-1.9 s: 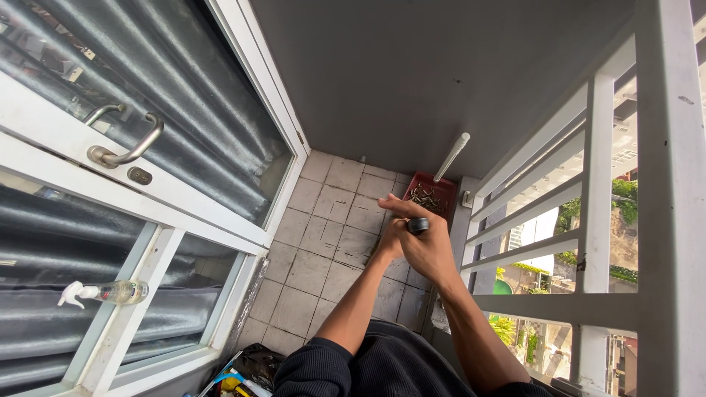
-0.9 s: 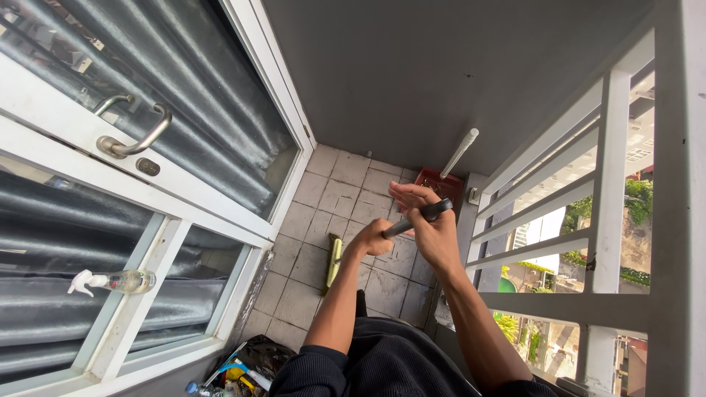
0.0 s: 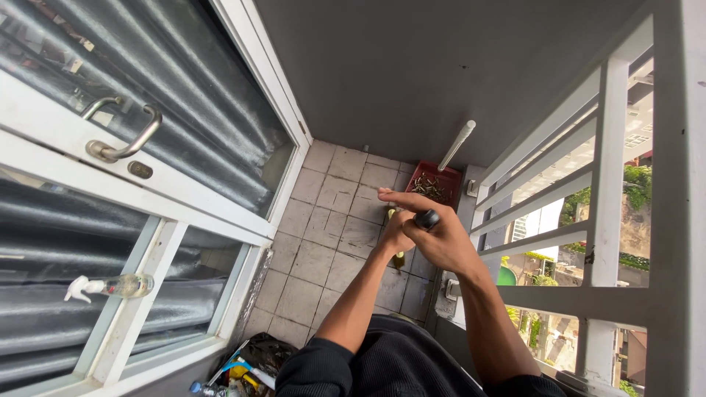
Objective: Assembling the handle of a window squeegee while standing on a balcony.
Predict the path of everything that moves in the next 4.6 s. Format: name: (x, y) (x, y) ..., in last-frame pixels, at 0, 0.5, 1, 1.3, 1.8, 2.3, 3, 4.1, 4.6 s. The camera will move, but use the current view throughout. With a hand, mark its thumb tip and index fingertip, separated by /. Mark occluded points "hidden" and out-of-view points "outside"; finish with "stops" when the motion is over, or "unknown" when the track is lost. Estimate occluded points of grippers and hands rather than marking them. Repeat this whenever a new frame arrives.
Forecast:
broom with gray handle and yellow-green head: (417, 223) (376, 222) (394, 225) (408, 223) (418, 223) (396, 220) (417, 222) (402, 224) (416, 224)
left hand: (424, 230)/(422, 228) (383, 223)/(405, 221) (398, 228)/(414, 219) (418, 228)/(423, 223) (428, 230)/(434, 227) (399, 223)/(422, 210) (425, 226)/(425, 223) (404, 228)/(422, 219) (426, 230)/(424, 228)
right hand: (411, 230)/(382, 203) (415, 213)/(394, 184) (407, 223)/(383, 200) (408, 222)/(388, 200) (425, 220)/(402, 194) (435, 200)/(429, 173) (416, 219)/(400, 186) (423, 213)/(407, 182) (405, 221)/(387, 200)

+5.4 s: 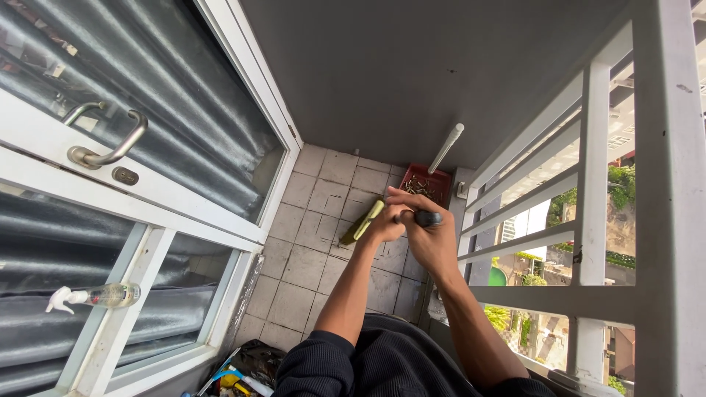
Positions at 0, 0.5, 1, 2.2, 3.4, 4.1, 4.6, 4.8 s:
broom with gray handle and yellow-green head: (399, 218) (414, 228) (413, 235) (431, 228) (412, 243) (415, 224) (416, 239) (426, 223)
left hand: (406, 219)/(414, 216) (423, 232)/(423, 235) (424, 241)/(440, 231) (441, 224)/(446, 224) (422, 219)/(421, 213) (425, 219)/(429, 217) (417, 209)/(423, 206) (425, 213)/(425, 211)
right hand: (409, 219)/(391, 201) (418, 217)/(400, 205) (422, 238)/(409, 210) (438, 204)/(432, 197) (389, 255)/(379, 254) (441, 232)/(408, 202) (408, 247)/(374, 227) (421, 227)/(394, 211)

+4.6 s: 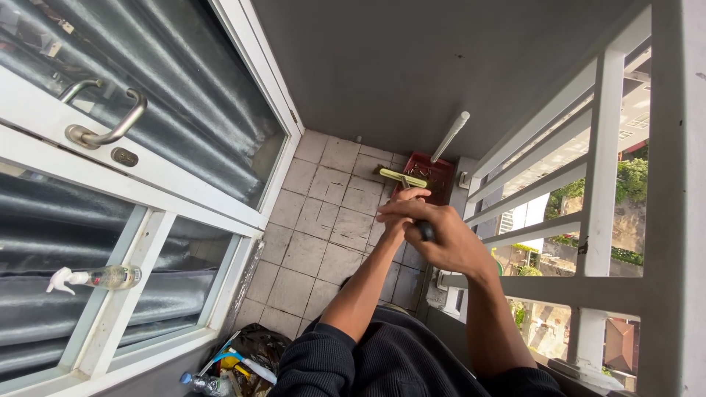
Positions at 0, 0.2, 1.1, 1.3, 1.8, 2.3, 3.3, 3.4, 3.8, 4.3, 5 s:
broom with gray handle and yellow-green head: (421, 226) (433, 210) (416, 223) (435, 212) (404, 216) (382, 220) (408, 219) (411, 219) (401, 217) (356, 220) (398, 219)
left hand: (422, 196)/(429, 193) (431, 200)/(430, 199) (423, 196)/(426, 194) (435, 200)/(437, 195) (414, 210)/(418, 214) (389, 216)/(387, 225) (419, 216)/(423, 222) (423, 216)/(426, 222) (408, 218)/(425, 210) (354, 222)/(374, 210) (406, 220)/(421, 212)
right hand: (416, 234)/(381, 213) (430, 213)/(403, 197) (398, 226)/(377, 216) (428, 210)/(412, 197) (458, 185)/(446, 178) (413, 205)/(401, 173) (430, 214)/(405, 185) (430, 218)/(403, 187) (425, 219)/(403, 181) (381, 223)/(367, 195) (419, 221)/(397, 189)

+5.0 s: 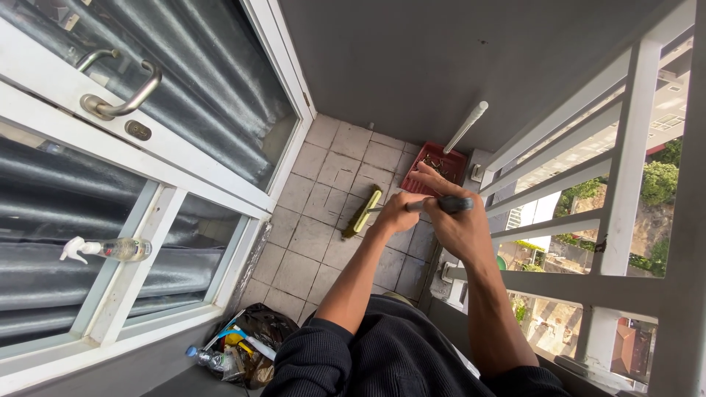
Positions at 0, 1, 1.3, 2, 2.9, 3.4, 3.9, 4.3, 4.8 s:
broom with gray handle and yellow-green head: (410, 206) (375, 200) (387, 203) (428, 211) (373, 204) (416, 202) (413, 195) (368, 198) (405, 204)
left hand: (417, 208)/(433, 201) (369, 204)/(389, 190) (383, 208)/(403, 197) (438, 211)/(438, 208) (374, 209)/(389, 195) (433, 197)/(439, 189) (420, 192)/(436, 174) (364, 200)/(388, 178) (413, 202)/(430, 183)
right hand: (433, 208)/(413, 174) (395, 204)/(387, 180) (407, 203)/(393, 180) (428, 205)/(406, 184) (395, 217)/(380, 183) (418, 189)/(428, 154) (439, 195)/(445, 141) (403, 198)/(401, 155) (432, 197)/(423, 157)

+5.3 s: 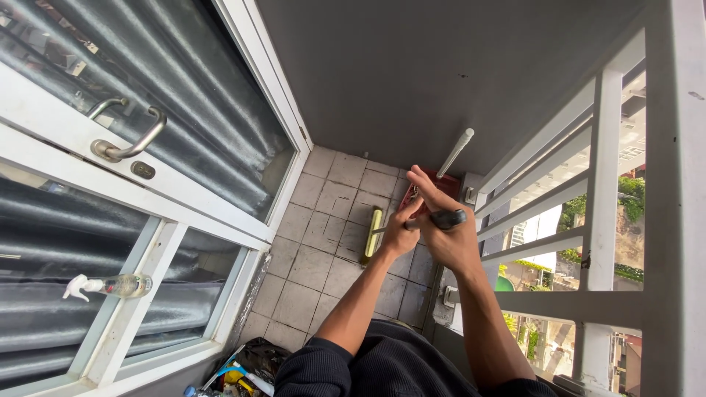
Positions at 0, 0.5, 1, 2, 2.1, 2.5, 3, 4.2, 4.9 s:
broom with gray handle and yellow-green head: (409, 225) (362, 224) (390, 228) (364, 225) (360, 226) (385, 228) (421, 231) (387, 228) (428, 225)
left hand: (420, 216)/(424, 188) (359, 225)/(372, 194) (393, 231)/(408, 209) (362, 225)/(385, 208) (358, 229)/(379, 211) (392, 232)/(403, 219) (431, 232)/(432, 230) (390, 228)/(407, 213) (431, 229)/(434, 223)
right hand: (423, 223)/(411, 175) (390, 230)/(376, 191) (411, 230)/(388, 199) (389, 234)/(373, 200) (383, 235)/(366, 204) (400, 235)/(377, 209) (418, 231)/(391, 200) (408, 227)/(391, 191) (422, 220)/(407, 182)

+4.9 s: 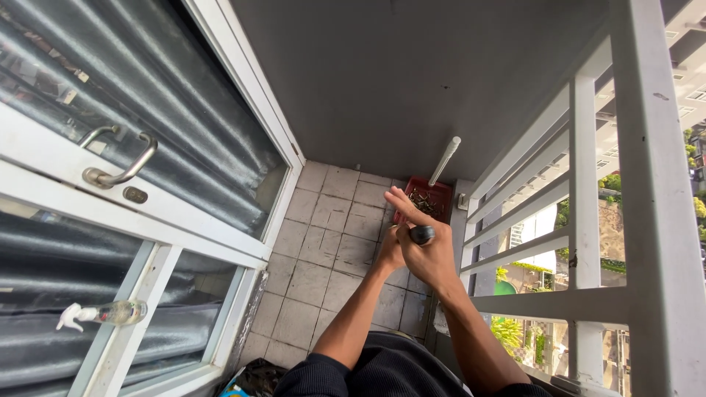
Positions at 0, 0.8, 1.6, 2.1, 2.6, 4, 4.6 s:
broom with gray handle and yellow-green head: (415, 235) (368, 245) (412, 231) (375, 246) (366, 252) (367, 252) (393, 242)
left hand: (420, 239)/(422, 232) (371, 247)/(389, 234) (428, 230)/(435, 220) (384, 245)/(394, 228) (371, 252)/(378, 243) (375, 247)/(376, 238) (404, 237)/(408, 225)
right hand: (406, 231)/(389, 194) (388, 244)/(376, 212) (432, 222)/(412, 184) (400, 243)/(379, 208) (387, 254)/(364, 233) (389, 257)/(364, 233) (415, 248)/(393, 211)

